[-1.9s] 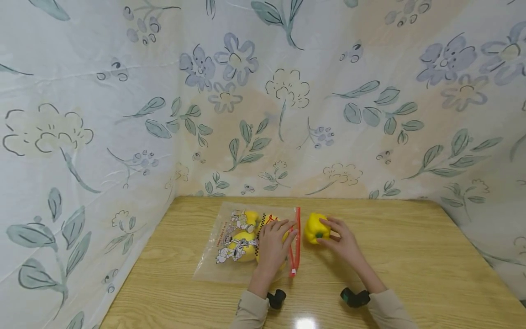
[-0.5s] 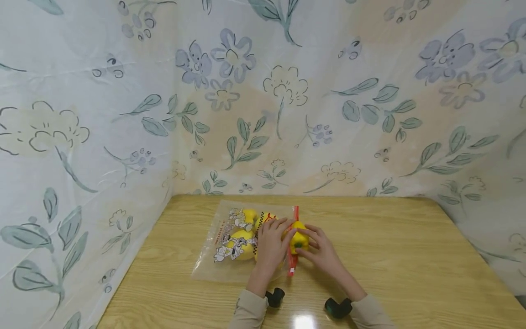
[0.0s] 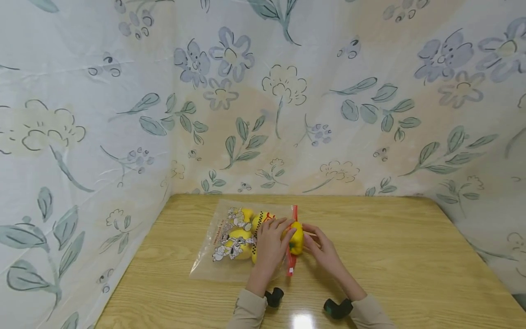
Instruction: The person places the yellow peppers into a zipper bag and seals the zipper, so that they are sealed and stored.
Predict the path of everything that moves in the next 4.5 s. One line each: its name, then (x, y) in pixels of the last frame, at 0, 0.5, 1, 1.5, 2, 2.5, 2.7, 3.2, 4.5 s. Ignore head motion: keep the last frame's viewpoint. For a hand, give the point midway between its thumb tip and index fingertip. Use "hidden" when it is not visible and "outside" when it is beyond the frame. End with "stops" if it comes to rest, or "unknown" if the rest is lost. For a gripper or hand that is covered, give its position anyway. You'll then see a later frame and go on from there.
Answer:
yellow bell pepper: (294, 238) (292, 240) (289, 242) hidden hidden hidden hidden hidden (274, 247)
left hand: (297, 226) (297, 227) (297, 227) (298, 228) (299, 228) (299, 229) (299, 229) (298, 227) (287, 219)
right hand: (306, 231) (307, 229) (304, 230) (302, 232) (300, 234) (298, 238) (298, 240) (299, 246) (297, 269)

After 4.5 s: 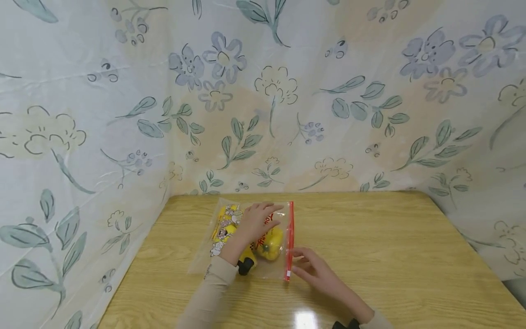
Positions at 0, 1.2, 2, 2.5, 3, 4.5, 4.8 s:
left hand: (283, 214) (291, 208) (288, 206) (284, 200) (283, 200) (286, 205) (285, 208)
right hand: (293, 262) (286, 272) (286, 274) (288, 275) (290, 278) (298, 272) (298, 273)

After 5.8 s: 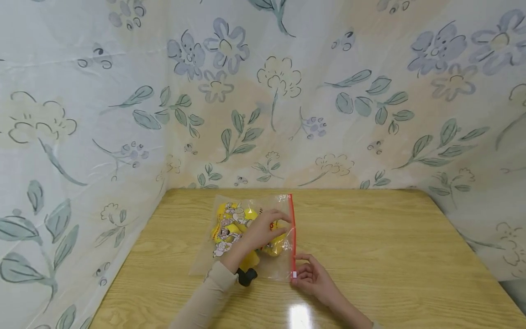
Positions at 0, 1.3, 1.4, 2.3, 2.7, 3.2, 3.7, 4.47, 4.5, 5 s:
left hand: (291, 227) (292, 281) (293, 283) (292, 273) (294, 271) stops

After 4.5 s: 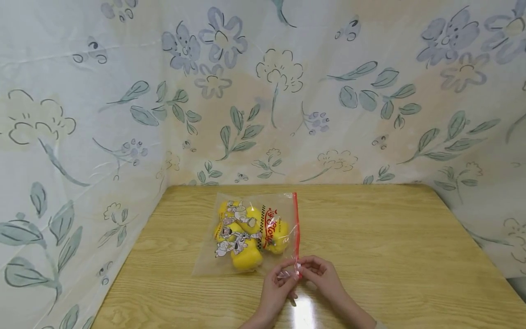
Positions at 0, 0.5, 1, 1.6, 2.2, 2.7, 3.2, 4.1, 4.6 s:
right hand: (300, 267) (299, 263) (299, 262) (296, 259) (296, 252) (295, 246) (294, 241) (294, 231) (294, 226)

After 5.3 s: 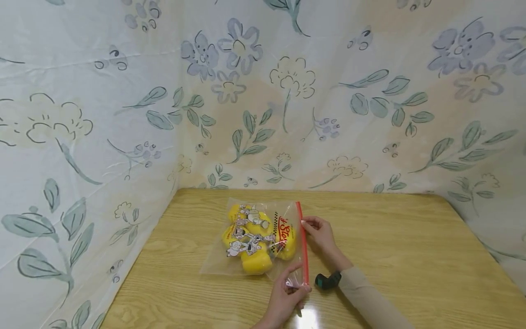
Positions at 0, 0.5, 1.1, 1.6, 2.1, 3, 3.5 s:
left hand: (308, 277) (308, 277) (308, 277) (308, 278) (308, 278) (311, 277) (319, 283)
right hand: (304, 222) (304, 219) (304, 214) (305, 210) (304, 207) (306, 206) (318, 206)

